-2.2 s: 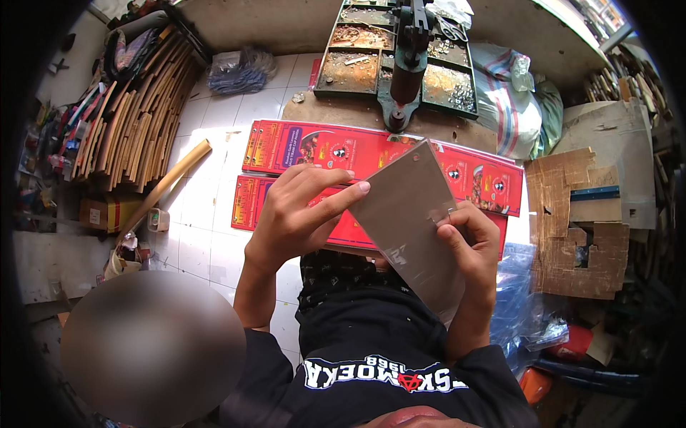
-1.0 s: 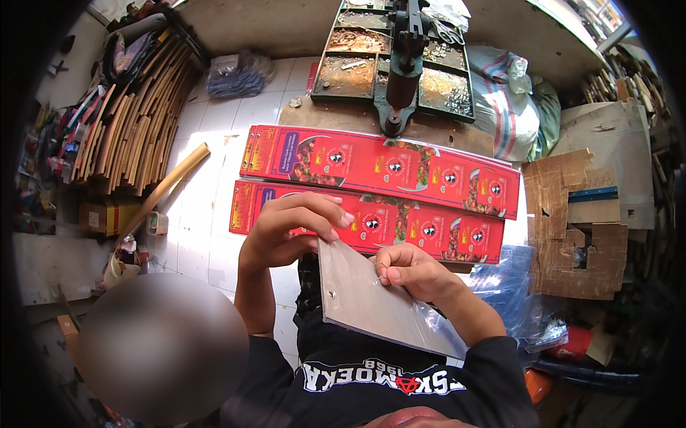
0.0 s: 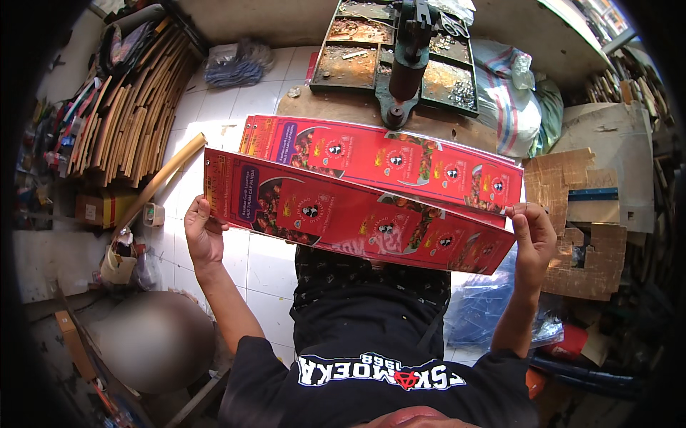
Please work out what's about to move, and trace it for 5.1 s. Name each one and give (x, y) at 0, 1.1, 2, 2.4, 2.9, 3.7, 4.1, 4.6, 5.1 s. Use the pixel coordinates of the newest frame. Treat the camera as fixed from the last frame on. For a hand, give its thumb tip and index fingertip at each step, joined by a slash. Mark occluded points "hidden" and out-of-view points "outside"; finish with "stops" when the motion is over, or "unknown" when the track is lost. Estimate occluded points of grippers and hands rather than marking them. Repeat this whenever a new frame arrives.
long red printed display strip: (359, 219) (447, 171) (373, 154) (377, 153) (377, 153) (377, 153) (377, 153) (377, 153) (381, 159)
small metal pin tool: (502, 211) hidden hidden hidden hidden (346, 291) (343, 297) hidden hidden
left hand: (199, 197)/(211, 197) (342, 158)/(339, 155) (386, 224)/(380, 218) (325, 216)/(325, 185) (499, 420)/(510, 411) (321, 391)/(333, 378) outside (286, 338)/(304, 301) (243, 149)/(232, 138)
right hand: (517, 216)/(515, 216) (498, 217)/(500, 222) (403, 185)/(407, 178) (413, 242)/(416, 236) (361, 300)/(356, 291) (350, 296)/(352, 289) (351, 305)/(352, 300) (472, 239)/(470, 237) (507, 216)/(507, 217)

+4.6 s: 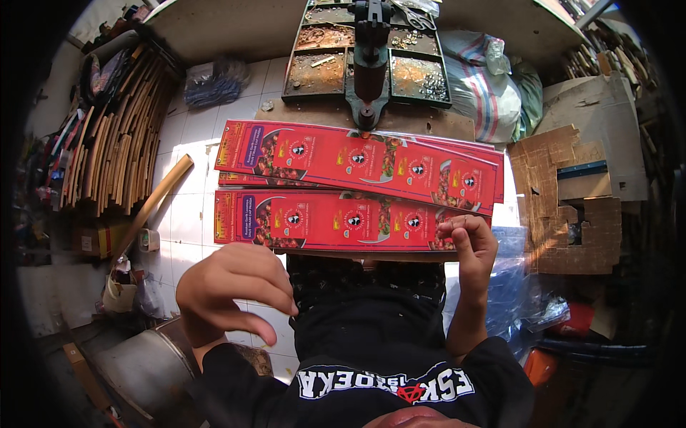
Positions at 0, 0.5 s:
left hand: (274, 348)/(287, 310) (220, 169)/(209, 159)
right hand: (454, 228)/(452, 226) (490, 200)/(490, 201)

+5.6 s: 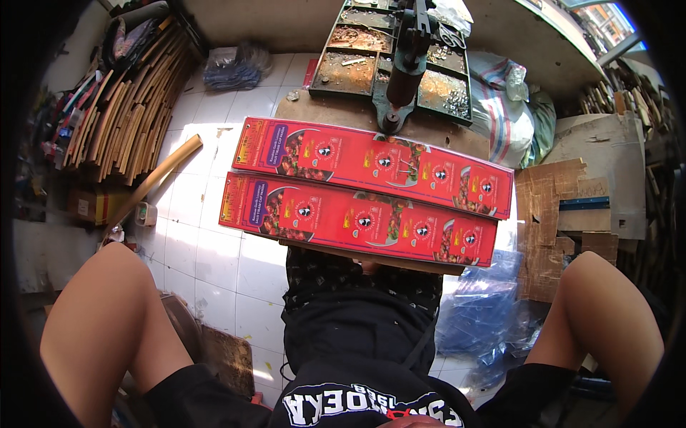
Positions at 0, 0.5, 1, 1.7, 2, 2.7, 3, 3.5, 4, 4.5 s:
long red printed display strip: (359, 220) (359, 220) (359, 220) (359, 220) (432, 183) (374, 217) (366, 225) (336, 251) (370, 290) (368, 288)
small metal pin tool: (405, 169) (405, 169) (405, 169) (410, 165) (417, 174) hidden hidden hidden (374, 276) (307, 248)
right hand: (546, 370)/(546, 257) (561, 365)/(557, 263) (513, 157)/(503, 137) (402, 181)/(409, 160) (409, 191)/(418, 175) (494, 235)/(499, 230) (501, 233)/(505, 229) (512, 253)/(520, 246) (405, 272)/(413, 255) (346, 256)/(337, 239)

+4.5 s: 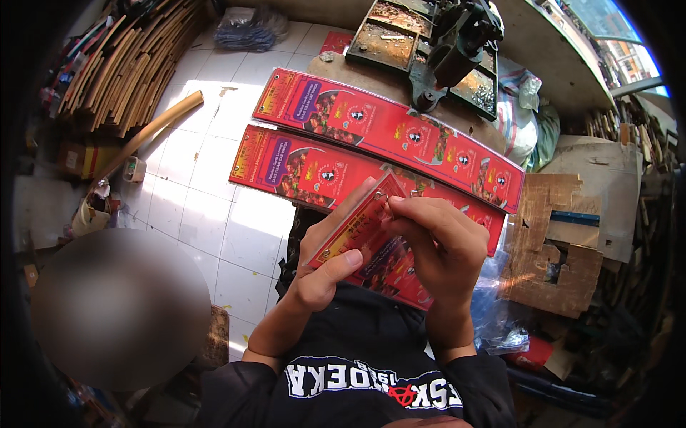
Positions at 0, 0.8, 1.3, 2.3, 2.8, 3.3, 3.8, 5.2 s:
long red printed display strip: (388, 262) (394, 270) (394, 276) (390, 271) (387, 277) (390, 280) (394, 267) (385, 250)
small metal pin tool: (387, 200) (399, 195) (414, 198) (420, 212) (420, 226) (412, 217) (432, 206) (393, 216)
left hand: (354, 259)/(361, 183) (369, 258)/(376, 182) (373, 263)/(384, 191) (365, 260)/(365, 187) (371, 266)/(376, 191) (374, 268)/(387, 197) (369, 249)/(375, 180) (335, 209)/(332, 177)
right hand: (395, 222)/(395, 200) (403, 221)/(404, 198) (414, 224)/(416, 205) (419, 244)/(422, 224) (424, 259)/(422, 242) (414, 245)/(416, 222) (426, 233)/(430, 220) (398, 237)/(395, 224)

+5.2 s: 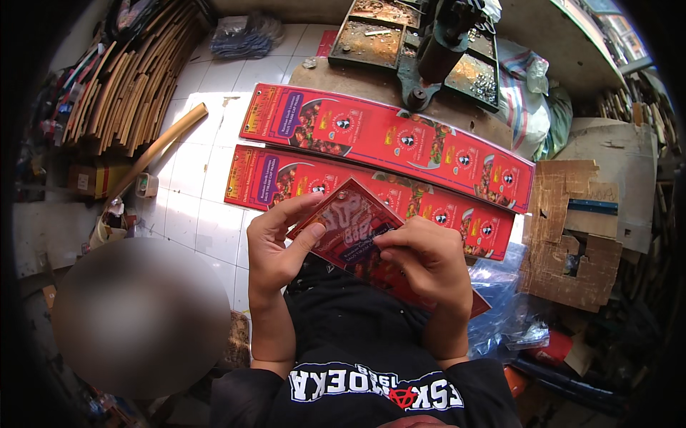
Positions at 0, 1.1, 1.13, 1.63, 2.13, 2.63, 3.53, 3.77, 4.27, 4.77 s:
long red printed display strip: (381, 262) (368, 268) (368, 268) (372, 267) (411, 251) (403, 221) (407, 217) (412, 219) (407, 235) (404, 224)
small metal pin tool: (374, 236) hidden hidden hidden (426, 211) (390, 230) (363, 239) (364, 240) (387, 272) (370, 244)
left hand: (319, 228)/(312, 197) (329, 213)/(329, 208) (328, 212)/(328, 209) (321, 221)/(320, 193) (359, 223)/(354, 187) (365, 231)/(361, 189) (366, 253)/(359, 201) (365, 248)/(360, 201) (358, 246)/(355, 199) (355, 243)/(350, 195)
right hand: (387, 254)/(382, 241) (372, 261)/(367, 250) (372, 260)/(367, 250) (382, 253)/(377, 242) (426, 226)/(428, 211) (394, 256)/(396, 237) (384, 266)/(372, 253) (380, 261)/(368, 245) (389, 288)/(382, 282) (380, 267)/(372, 250)

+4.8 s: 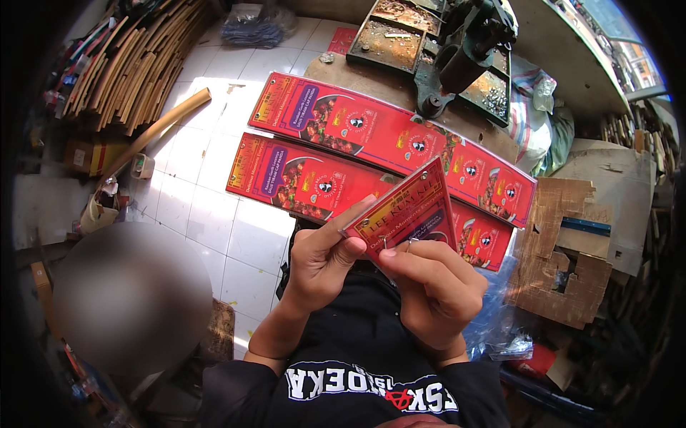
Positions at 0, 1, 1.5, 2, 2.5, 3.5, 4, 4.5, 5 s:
long red printed display strip: (418, 227) (428, 216) (428, 215) (429, 217) (426, 211) (424, 214) stops
small metal pin tool: (385, 244) (384, 231) (383, 231) (383, 233) (387, 227) (382, 228) (385, 232) (380, 237) (382, 227)
left hand: (368, 241)/(366, 193) (369, 247)/(370, 209) (368, 249)/(367, 220) (374, 248)/(372, 216) (376, 243)/(374, 209) (372, 243)/(370, 209) (372, 245)/(370, 211) (364, 234)/(362, 202) (366, 242)/(363, 206)
right hand: (391, 267)/(389, 250) (387, 250)/(390, 238) (383, 250)/(391, 234) (383, 251)/(389, 236) (388, 244)/(394, 234) (384, 246)/(387, 235) (389, 249)/(389, 237) (384, 254)/(384, 243) (380, 245)/(383, 232)

